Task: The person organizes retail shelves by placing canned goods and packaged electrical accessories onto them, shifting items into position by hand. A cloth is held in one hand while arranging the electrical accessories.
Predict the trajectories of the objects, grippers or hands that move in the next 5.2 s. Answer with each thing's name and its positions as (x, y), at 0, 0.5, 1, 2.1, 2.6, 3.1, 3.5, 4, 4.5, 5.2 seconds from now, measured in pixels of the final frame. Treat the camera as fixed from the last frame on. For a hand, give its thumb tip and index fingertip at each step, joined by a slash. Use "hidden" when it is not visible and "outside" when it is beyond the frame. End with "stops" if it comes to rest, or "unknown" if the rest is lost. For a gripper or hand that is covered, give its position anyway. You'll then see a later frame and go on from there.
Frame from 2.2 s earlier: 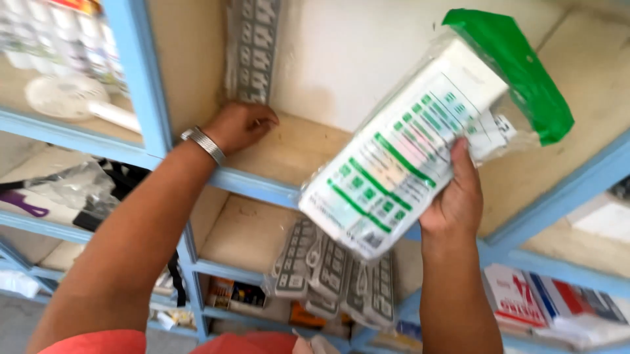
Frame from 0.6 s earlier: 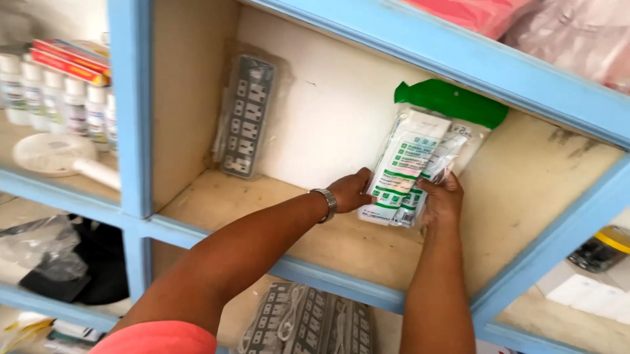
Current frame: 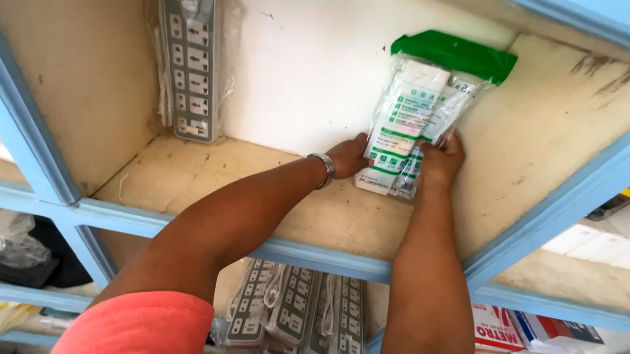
white power strip pack with green header: (425, 118) (425, 113) (422, 109) (419, 117) (323, 171) stops
grey power strip in plastic wrap: (345, 315) (345, 315) (345, 315) (345, 315) (345, 315) (345, 315) (345, 315) (345, 315) (323, 323) (330, 351)
left hand: (372, 162)/(366, 146) (374, 162)/(368, 150) (367, 176)/(372, 144) (304, 233)/(320, 229) (265, 220)/(272, 208) (253, 225)/(262, 209) (263, 225)/(272, 208) (260, 223)/(267, 208) stops
right hand: (420, 142)/(431, 128) (405, 142)/(446, 114) (387, 145)/(430, 105) (396, 143)/(421, 116) (278, 179)/(276, 157) unknown

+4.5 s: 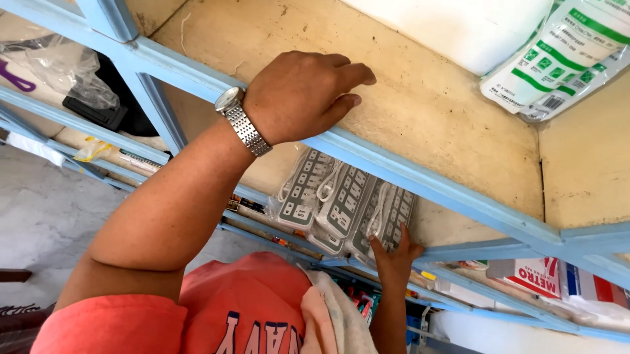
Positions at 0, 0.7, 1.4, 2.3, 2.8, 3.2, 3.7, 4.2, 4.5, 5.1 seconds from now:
grey power strip in plastic wrap: (387, 221) (385, 246) (390, 254) (342, 231) (284, 234) (284, 238) (282, 242) (269, 240) (263, 242) (292, 238)
left hand: (355, 98)/(365, 80) (355, 98)/(366, 80) (342, 106)/(355, 101) (266, 252)/(271, 215) (229, 224)/(242, 200) (229, 226)/(241, 202) (227, 230)/(240, 204) (223, 209)/(232, 185) (221, 214)/(230, 189) (234, 241)/(239, 209)
right hand: (371, 238)/(402, 223) (385, 274)/(395, 268) (355, 286)/(356, 260) (358, 265)/(349, 239) (383, 235)/(370, 218) (364, 239)/(364, 218) (363, 245)/(364, 221) (346, 263)/(347, 235) (343, 262)/(345, 234) (377, 228)/(385, 199)

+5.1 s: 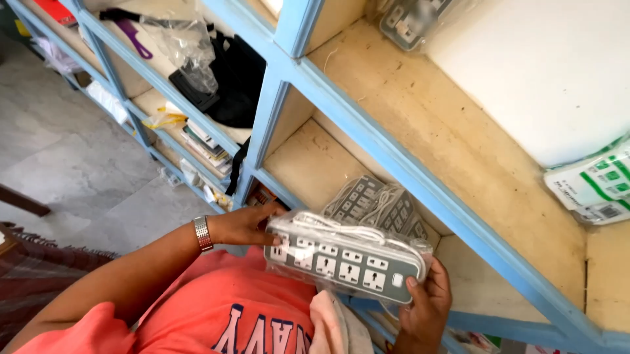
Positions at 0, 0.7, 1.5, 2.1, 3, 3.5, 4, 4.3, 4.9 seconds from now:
grey power strip in plastic wrap: (345, 261) (362, 209) (515, 18) outside outside outside (499, 3) stops
grey power strip in plastic wrap: (415, 20) (415, 20) (415, 20) (415, 20) (415, 20) (415, 20) (415, 20) outside outside
left hand: (278, 244)/(288, 216) (297, 246)/(311, 210) (404, 92)/(400, 27) (440, 39)/outside (415, 48)/outside (418, 50)/outside (419, 39)/outside (417, 7)/outside outside
right hand: (411, 280)/(426, 255) (473, 206)/(505, 174) (545, 34)/(554, 8) outside (475, 28)/(501, 13) (467, 40)/(476, 38) (464, 46)/(474, 39) (469, 43)/(483, 42) (457, 49)/(478, 38)

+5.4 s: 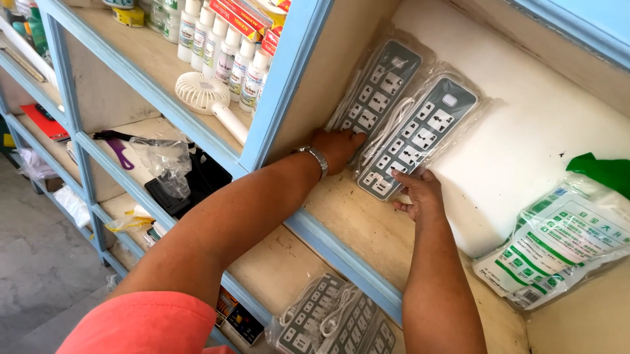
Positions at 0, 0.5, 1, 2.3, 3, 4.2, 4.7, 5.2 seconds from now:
grey power strip in plastic wrap: (417, 136) (414, 135) (415, 134) (388, 178) stops
grey power strip in plastic wrap: hidden hidden hidden outside outside outside (244, 338) (238, 343)
grey power strip in plastic wrap: (379, 93) (379, 93) (382, 93) (421, 202) (421, 202) hidden hidden hidden
left hand: (339, 159)/(361, 140) (353, 149)/(370, 135) (356, 152)/(379, 137) unknown
right hand: (391, 172)/(404, 169) (403, 165)/(422, 163) (413, 156)/(439, 156) outside outside outside outside/(250, 341) outside

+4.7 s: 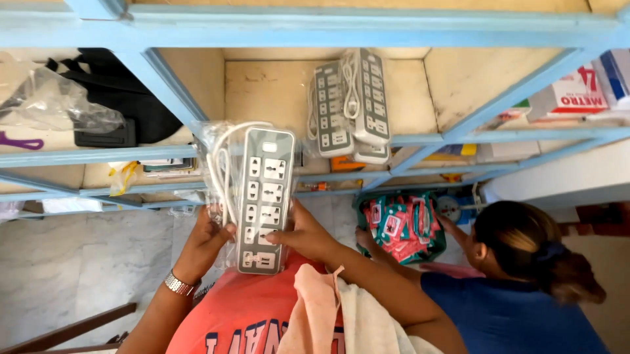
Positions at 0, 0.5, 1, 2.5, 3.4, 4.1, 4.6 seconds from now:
grey power strip in plastic wrap: (261, 200) (259, 206) (257, 206) outside outside outside outside
left hand: (232, 227)/(228, 205) (232, 238)/(230, 208) (232, 237)/(224, 205) outside outside outside outside
right hand: (267, 241)/(268, 198) (275, 245)/(277, 206) (274, 246)/(273, 207) outside outside outside outside

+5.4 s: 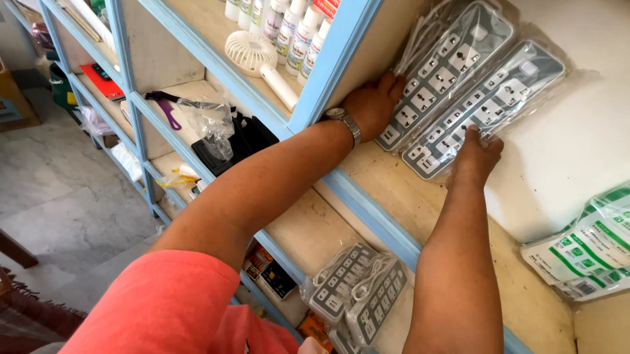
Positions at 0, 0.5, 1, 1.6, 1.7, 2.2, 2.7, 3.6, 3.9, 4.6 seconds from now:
grey power strip in plastic wrap: (482, 108) (509, 128) stops
grey power strip in plastic wrap: (441, 74) (430, 109) (420, 140) (431, 108) (433, 103) (454, 80) (453, 72) (448, 34) (448, 34) hidden
grey power strip in plastic wrap: (378, 300) (378, 300) (378, 300) (392, 301) (395, 301) (387, 329) (408, 346) outside (546, 103) (423, 56)
left hand: (384, 106)/(400, 78) (405, 123)/(423, 107) (418, 133)/(421, 131) (411, 135)/(414, 133) (411, 135)/(416, 132) (413, 133)/(417, 133) (414, 134)/(414, 136) (489, 159)/(488, 138) (444, 125)/(440, 106) (360, 98)/(366, 55)
right hand: (472, 128)/(487, 132) (433, 214)/(444, 210) (405, 305)/(420, 305) (385, 281)/(418, 286) (389, 285)/(421, 290) (391, 348)/(394, 324) outside/(355, 345) (615, 154)/outside (530, 108)/(564, 92) (427, 60)/(441, 61)

